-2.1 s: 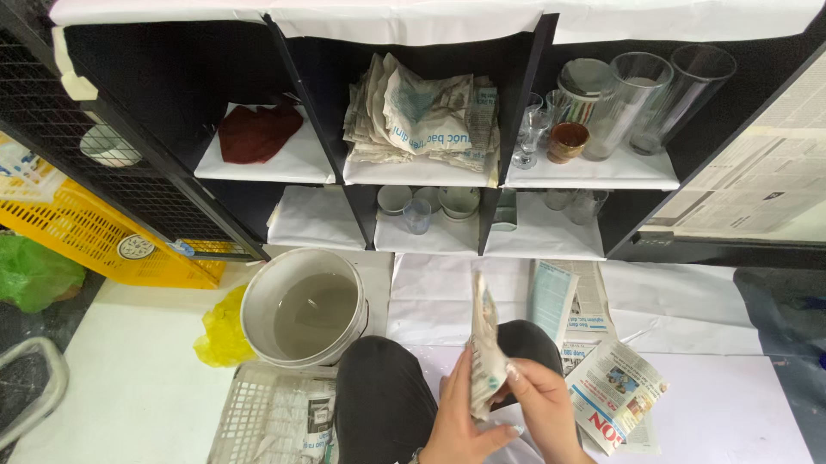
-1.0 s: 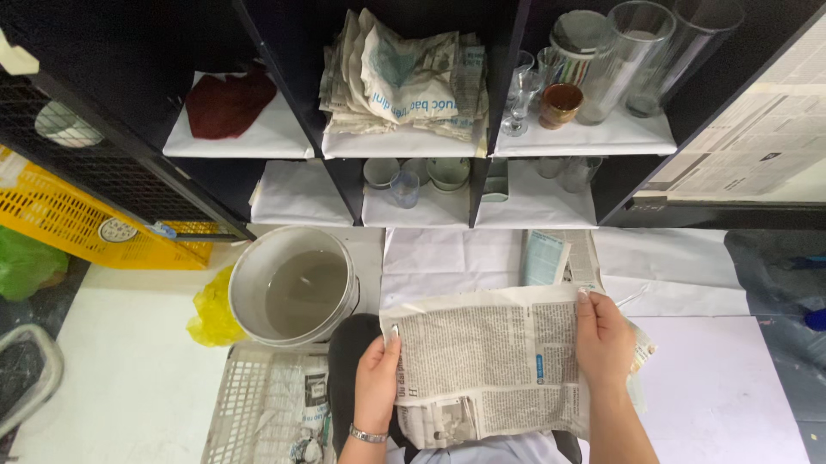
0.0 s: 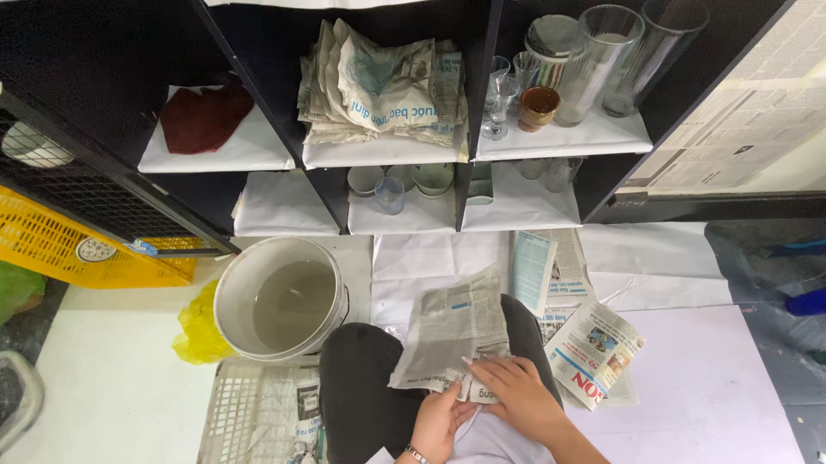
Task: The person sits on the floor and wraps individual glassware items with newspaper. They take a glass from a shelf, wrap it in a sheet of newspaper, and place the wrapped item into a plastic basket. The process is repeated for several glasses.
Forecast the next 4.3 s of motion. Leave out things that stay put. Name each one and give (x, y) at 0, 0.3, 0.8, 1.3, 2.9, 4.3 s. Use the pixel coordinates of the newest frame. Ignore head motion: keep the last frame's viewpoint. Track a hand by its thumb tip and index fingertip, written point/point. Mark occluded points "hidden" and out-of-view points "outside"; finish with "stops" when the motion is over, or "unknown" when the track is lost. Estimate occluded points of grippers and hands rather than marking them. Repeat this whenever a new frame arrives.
newspaper sheet: (454, 335) (456, 338) (485, 344) (492, 343) hidden (479, 334)
clear drinking glass: (558, 174) (558, 174) (558, 174) (558, 174) hidden (484, 379)
left hand: (455, 383)/(466, 387) (437, 379)/(456, 385) (449, 390)/(450, 369) (447, 388)/(455, 387) unknown
right hand: (488, 409)/(469, 363) (518, 398)/(496, 374) (547, 416)/(522, 386) (521, 377)/(514, 340) (563, 197)/(570, 201) (518, 386)/(508, 388)

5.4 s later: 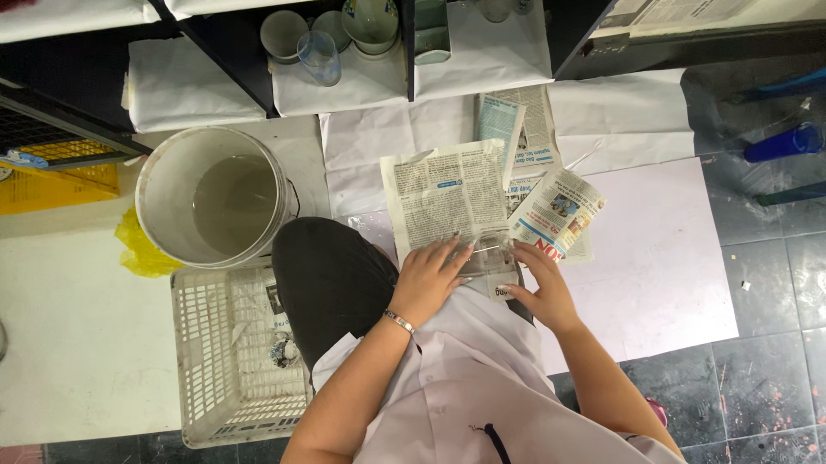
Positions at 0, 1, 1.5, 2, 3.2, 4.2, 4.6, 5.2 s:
newspaper sheet: (449, 213) (449, 208) (446, 207) (451, 220) (451, 220) (466, 257) (468, 254) (459, 257)
left hand: (463, 283)/(469, 246) (459, 281)/(474, 234) (468, 277)/(477, 232) (467, 289)/(475, 250) (462, 268)/(471, 242) (475, 313)/(483, 273) (483, 313)/(478, 268) (478, 305)/(468, 264)
right hand: (508, 286)/(512, 256) (506, 269)/(513, 263) (494, 257)/(499, 247) (482, 271)/(497, 251) (473, 294)/(469, 255) (493, 313)/(481, 269) (489, 332)/(487, 281) (479, 309)/(476, 264)

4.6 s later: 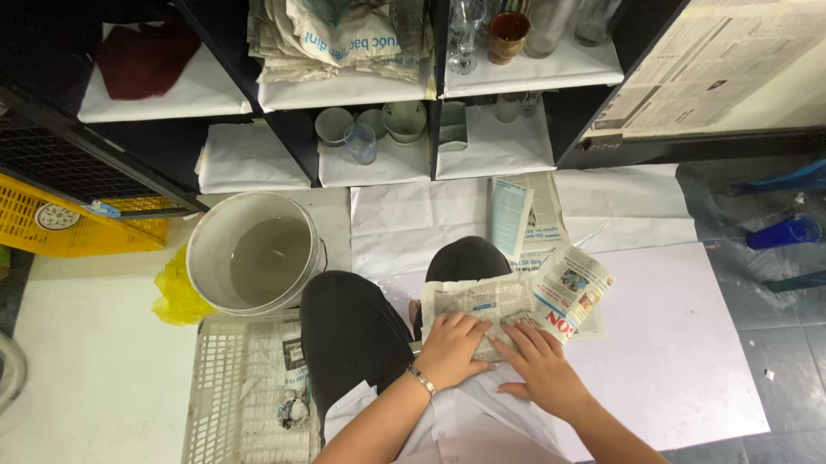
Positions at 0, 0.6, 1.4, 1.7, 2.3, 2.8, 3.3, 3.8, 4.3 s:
newspaper sheet: (478, 309) (469, 312) (477, 305) (480, 307) (477, 302) (476, 307) (483, 318) (480, 329) (473, 318)
left hand: (491, 369)/(486, 324) (487, 361)/(478, 319) (484, 357)/(474, 313) (481, 350)/(469, 313) (481, 335)/(469, 290) (473, 331)/(469, 284) (480, 331)/(486, 297) (491, 334)/(492, 319) (494, 352)/(468, 308)
right hand: (497, 388)/(495, 336) (487, 365)/(485, 321) (487, 369)/(481, 306) (484, 353)/(482, 307) (475, 322)/(476, 288) (485, 328)/(478, 280) (485, 343)/(500, 307) (506, 345)/(515, 325) (505, 350)/(511, 302)

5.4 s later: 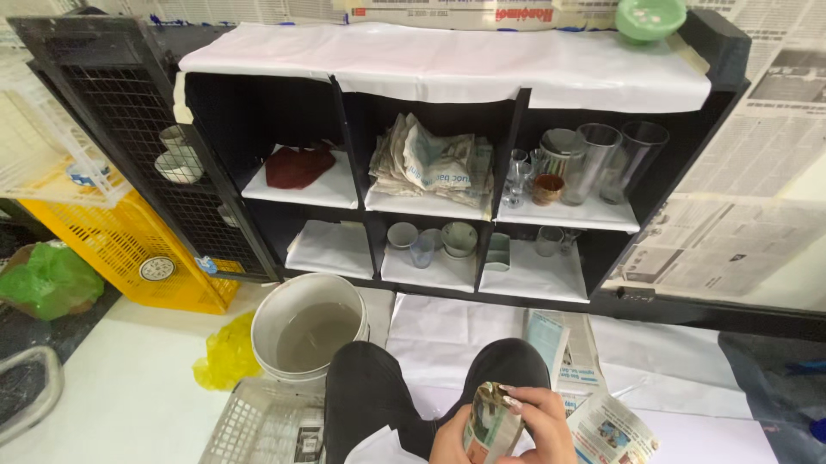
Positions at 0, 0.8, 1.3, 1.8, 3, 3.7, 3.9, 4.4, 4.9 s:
newspaper sheet: (492, 423) (481, 408) (488, 418) (490, 432) (462, 379) (462, 380) (460, 381) (455, 377) (478, 372)
left hand: (507, 451)/(492, 400) (501, 438)/(482, 391) (504, 451)/(486, 400) outside/(493, 407) (462, 403)/(443, 360) (459, 399)/(448, 353) (457, 399)/(448, 353) (460, 395)/(450, 350) (476, 403)/(446, 370)
right hand: (497, 444)/(517, 398) (494, 412)/(497, 402) (503, 414)/(510, 416) (507, 425)/(504, 406) (486, 371)/(491, 373) (475, 379)/(481, 393) (477, 374)/(480, 391) (470, 382)/(475, 347) (540, 352)/(528, 351)

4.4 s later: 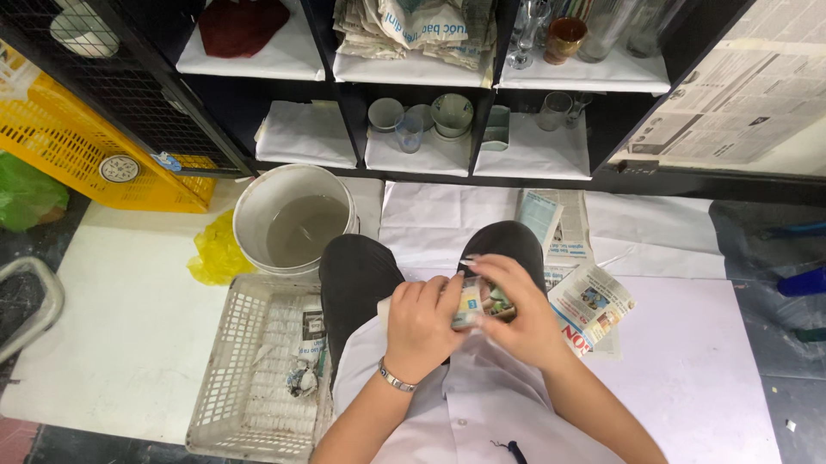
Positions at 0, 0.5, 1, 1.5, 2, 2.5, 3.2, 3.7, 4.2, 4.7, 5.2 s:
newspaper sheet: (465, 304) (487, 291) (465, 284) (471, 292) (480, 302) (449, 279) (487, 350) (485, 347) (486, 311) (486, 336) (479, 336)
left hand: (470, 319)/(458, 276) (490, 331)/(460, 311) (502, 327)/(438, 253) (462, 294)/(456, 266) (482, 317)/(458, 286) (502, 311)/(472, 262) (491, 364)/(474, 301) (491, 377)/(482, 313) (494, 360)/(475, 292) (498, 368)/(492, 307) (500, 357)/(485, 303)
right hand: (483, 311)/(486, 273) (554, 266)/(541, 266) (526, 279)/(507, 275) (526, 280)/(506, 276) (524, 281)/(502, 277) (507, 280)/(480, 275) (514, 339)/(498, 315) (496, 339)/(477, 327) (529, 355)/(541, 278) (515, 355)/(476, 323) (497, 338)/(463, 307)

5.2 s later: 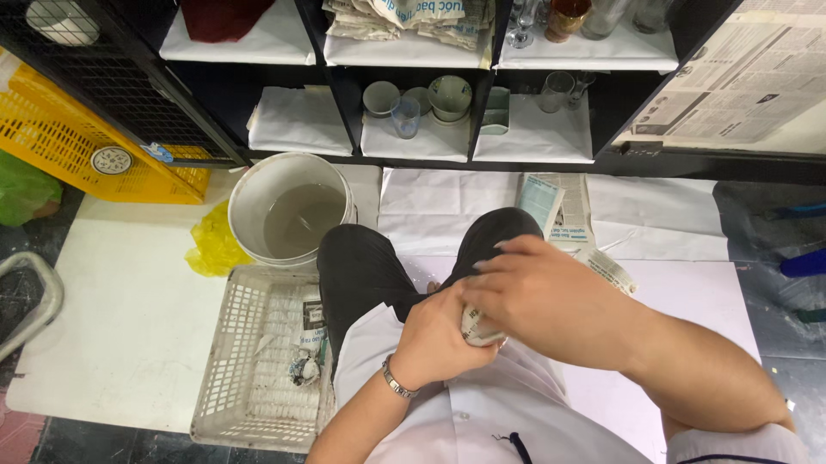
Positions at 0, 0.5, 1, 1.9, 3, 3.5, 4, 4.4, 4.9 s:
newspaper sheet: (480, 325) (493, 313) (493, 318) (461, 296) (467, 308) (472, 311) (462, 314) (470, 310) (457, 301)
left hand: (501, 345)/(486, 291) (497, 350)/(485, 270) (498, 350)/(486, 280) (486, 332)/(441, 265) (489, 326)/(437, 273) (485, 326)/(451, 277) (487, 325)/(445, 279) (488, 330)/(430, 264) (482, 328)/(414, 232)
right hand: (500, 328)/(464, 296) (521, 318)/(503, 287) (515, 306)/(490, 299) (482, 334)/(473, 287) (470, 294)/(450, 271) (507, 291)/(457, 306) (467, 313)/(447, 286) (463, 309)/(454, 285) (455, 320)/(448, 284)

